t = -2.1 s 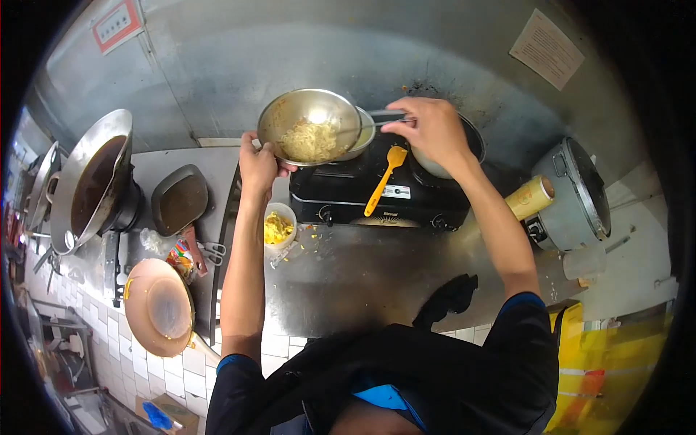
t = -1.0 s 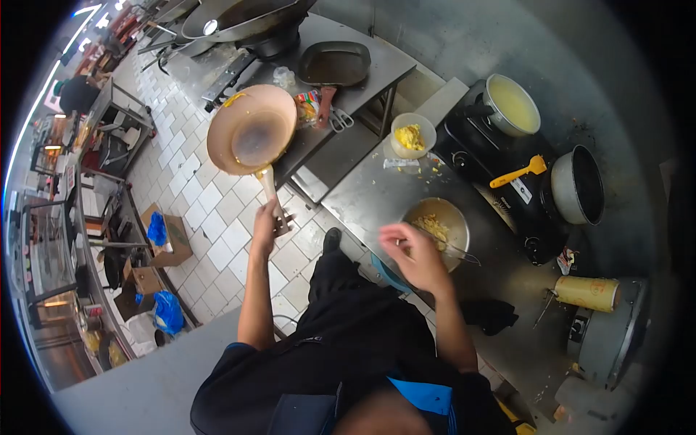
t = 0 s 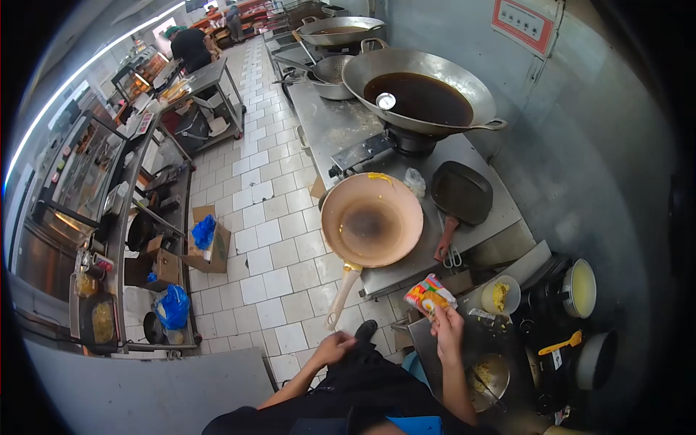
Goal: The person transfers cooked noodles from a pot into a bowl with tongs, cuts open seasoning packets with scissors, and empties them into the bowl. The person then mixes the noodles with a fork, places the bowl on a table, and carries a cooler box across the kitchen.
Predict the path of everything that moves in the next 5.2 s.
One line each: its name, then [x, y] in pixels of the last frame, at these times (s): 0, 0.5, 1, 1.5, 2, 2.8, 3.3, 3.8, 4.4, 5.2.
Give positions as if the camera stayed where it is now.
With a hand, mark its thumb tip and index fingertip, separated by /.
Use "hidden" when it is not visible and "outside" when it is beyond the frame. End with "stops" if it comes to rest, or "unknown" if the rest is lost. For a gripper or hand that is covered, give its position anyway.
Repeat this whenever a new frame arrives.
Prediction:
colorful instant noodle packet: [430, 296] [445, 335] [446, 341] [446, 341] [453, 332] stops
silver foil seasoning sachet: hidden hidden hidden [482, 360] [493, 377] [446, 345] [389, 319] [435, 342] [479, 355] outside
clear oil and sauce sachet: hidden hidden hidden hidden [458, 383] hidden hidden [460, 337] stops
gray-handled scissors: [451, 256] [451, 256] [451, 256] [451, 256] [451, 256] [451, 256] [446, 257] [487, 352] [498, 409] [513, 427]
left hand: [352, 339]/[352, 335] [436, 317]/[447, 317] [438, 325]/[440, 314] [448, 318]/[459, 329] [485, 372]/[487, 361] [440, 345]/[442, 336] [389, 315]/[393, 300] [427, 346]/[450, 332] [485, 348]/[483, 345] [490, 434]/[494, 429]
right hand: [438, 303]/[435, 309] [459, 350]/[465, 339] [444, 351]/[456, 338] [479, 365]/[481, 362] [491, 385]/[494, 382] [448, 353]/[458, 336] [442, 260]/[451, 258] [454, 359]/[469, 349] [476, 401]/[481, 397] outside/[498, 434]

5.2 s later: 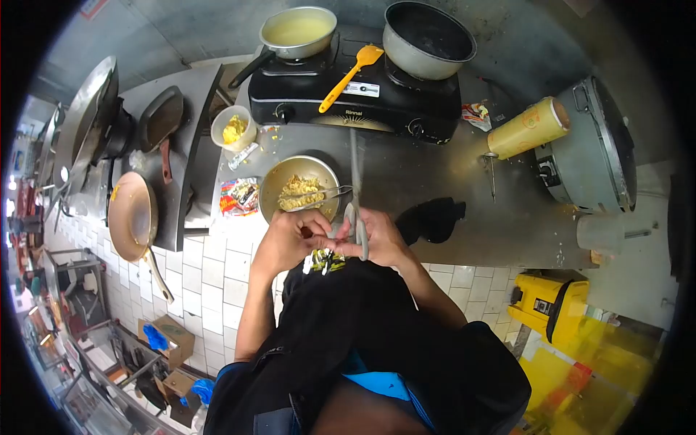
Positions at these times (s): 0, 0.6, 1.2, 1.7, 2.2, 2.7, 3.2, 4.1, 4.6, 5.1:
silver foil seasoning sachet: [324, 259] [305, 145] [320, 148] [370, 172] [342, 173] [291, 188] [303, 183] [295, 184] [294, 183] [321, 163]
gray-handled scissors: [357, 201] [357, 194] [351, 209] [384, 198] [388, 189] [393, 169] stops
left hand: [330, 238]/[325, 230] [306, 151]/[310, 144] [328, 158]/[325, 158] [374, 184]/[373, 179] [343, 184]/[345, 175] [290, 190]/[293, 185] [296, 186]/[296, 175] [290, 185]/[290, 175] [284, 182]/[282, 173] [242, 188]/[235, 186]
right hand: [338, 250]/[344, 227] [346, 223]/[361, 219] [340, 223]/[354, 231] [376, 208]/[378, 230] [379, 197]/[381, 214] [354, 174]/[357, 167] [309, 181]/[305, 171] [300, 185]/[299, 173] [301, 179]/[300, 172] [334, 157]/[337, 156]

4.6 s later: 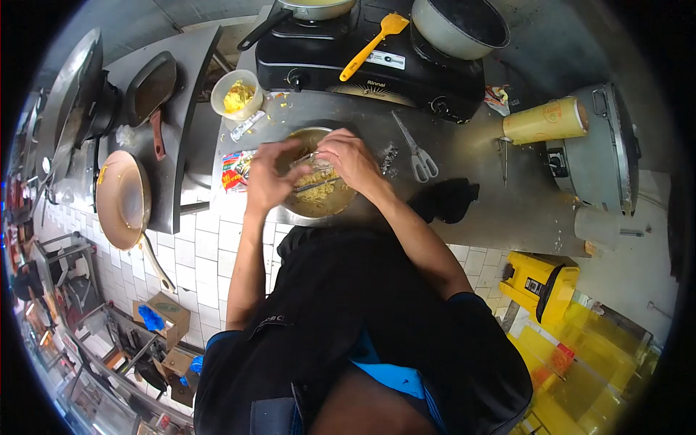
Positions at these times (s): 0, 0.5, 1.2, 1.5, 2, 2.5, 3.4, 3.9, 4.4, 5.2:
silver foil seasoning sachet: [313, 159] [345, 138] [377, 162] stops
clear oil and sauce sachet: [253, 167] [254, 168] [289, 141] [294, 132] [313, 121] [318, 127] [383, 146] [335, 170] [336, 169] [319, 169]
gray-handled scissors: [416, 151] [416, 151] [416, 157] [420, 166] [371, 180] [361, 186] [399, 175] [424, 161] stops
left hand: [304, 159]/[301, 149] [248, 163]/[240, 160] [282, 148]/[288, 133] [300, 145]/[302, 135] [325, 136]/[315, 125] [330, 137]/[320, 132] [391, 164]/[390, 149] [327, 161]/[339, 152] [317, 156]/[346, 149] [326, 215]/[325, 202]
right hand: [320, 154]/[321, 147] [359, 132]/[362, 131] [414, 179]/[428, 174] [424, 184]/[421, 184] [366, 213]/[375, 213] [359, 213]/[369, 210] [390, 193]/[396, 209] [423, 183]/[431, 183] [325, 184]/[338, 146] [330, 174]/[336, 175]

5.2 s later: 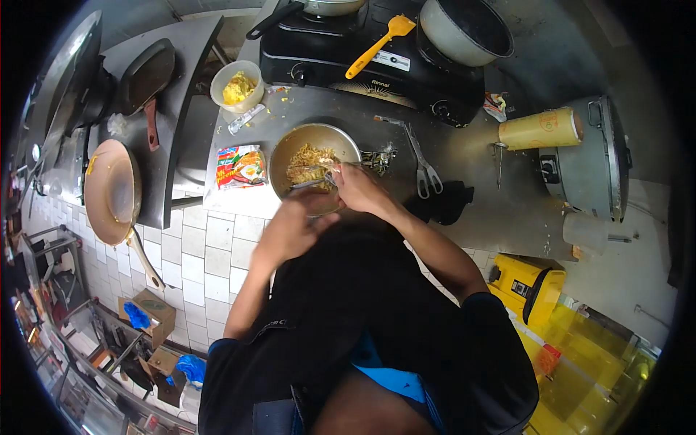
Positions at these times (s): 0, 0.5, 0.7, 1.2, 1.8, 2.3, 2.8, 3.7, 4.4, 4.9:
colorful instant noodle packet: [241, 166] [244, 166] [243, 166] [219, 163] [287, 139] [383, 196] [529, 284] [547, 303] hidden hidden
silver foil seasoning sachet: [376, 162] [376, 162] [376, 162] [376, 161] [383, 158] [439, 178] [526, 297] hidden hidden hidden
clear oil and sauce sachet: [321, 166] [311, 168] [311, 168] [390, 161] [395, 170] [441, 188] hidden hidden hidden hidden
left hand: [331, 213]/[330, 199] [253, 186]/[249, 146] [262, 182]/[241, 144] [219, 171]/[215, 164] [287, 143]/[289, 135] [365, 210]/[377, 191] [519, 287]/[532, 279] [546, 312]/[548, 310] [552, 300]/[551, 300] [549, 304]/[549, 303]
right hand: [332, 172]/[337, 173] [334, 175]/[341, 177] [329, 174]/[336, 175] [384, 161]/[400, 148] [398, 165]/[412, 160] [436, 186]/[443, 198] [520, 300]/[524, 302] [540, 308]/[541, 307] [552, 305]/[552, 301] [534, 302]/[536, 297]

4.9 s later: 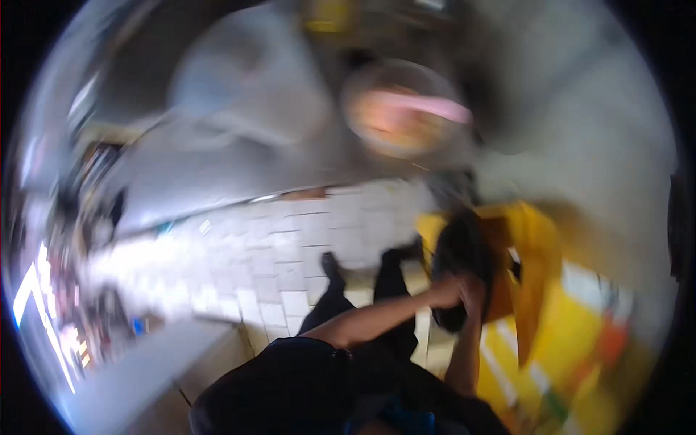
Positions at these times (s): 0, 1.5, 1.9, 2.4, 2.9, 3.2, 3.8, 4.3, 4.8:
steel mixing bowl with noodles: [92, 219] [92, 219] [92, 219] [97, 264] [87, 328] [83, 329] [79, 321] [76, 316] [69, 302]
metal tongs: [92, 220] [92, 220] [93, 223] [85, 261] [95, 318] [89, 317] [86, 315] [82, 313] [73, 298]
left hand: [460, 292]/[468, 288] [140, 288]/[146, 285] [91, 238]/[98, 235] [103, 276]/[103, 274] [95, 334]/[95, 339] [91, 333]/[90, 338] [84, 323]/[86, 327] [80, 318]/[81, 320] [73, 305]/[73, 307]
right hand: [456, 286]/[457, 276] [94, 230]/[92, 225] [96, 219]/[95, 212] [85, 256]/[87, 252] [94, 314]/[95, 317] [89, 313]/[90, 313] [86, 312]/[87, 312] [81, 309]/[82, 309] [73, 296]/[74, 295]

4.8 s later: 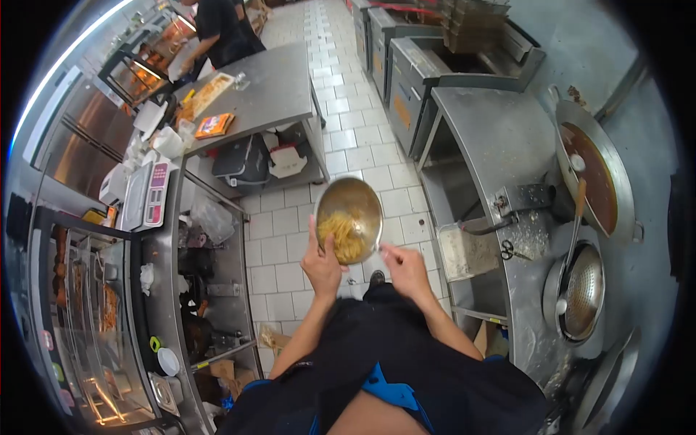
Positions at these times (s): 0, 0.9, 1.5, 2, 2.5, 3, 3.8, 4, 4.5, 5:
steel mixing bowl with noodles: [349, 221] [313, 51] [292, 46] [275, 51] [272, 56] [267, 60] [270, 76] [265, 107] [263, 122] hidden
metal tongs: [370, 244] [327, 58] [305, 39] [290, 45] [285, 44] [286, 47] [282, 54] [273, 58] [273, 58] hidden
left hand: [332, 233]/[313, 214] [304, 45]/[293, 49] [289, 34]/[277, 40] [273, 37]/[262, 44] [271, 39]/[261, 46] [267, 40]/[257, 48] [264, 50]/[260, 59] [266, 71]/[265, 81] [335, 107]/[341, 111] [303, 56]/[308, 59]
right hand: [388, 253]/[383, 242] [333, 53]/[330, 54] [314, 28]/[311, 32] [297, 32]/[294, 35] [291, 29]/[287, 33] [291, 32]/[288, 36] [283, 37]/[280, 42] [286, 22]/[281, 26] [300, 12]/[300, 17] [330, 21]/[332, 25]

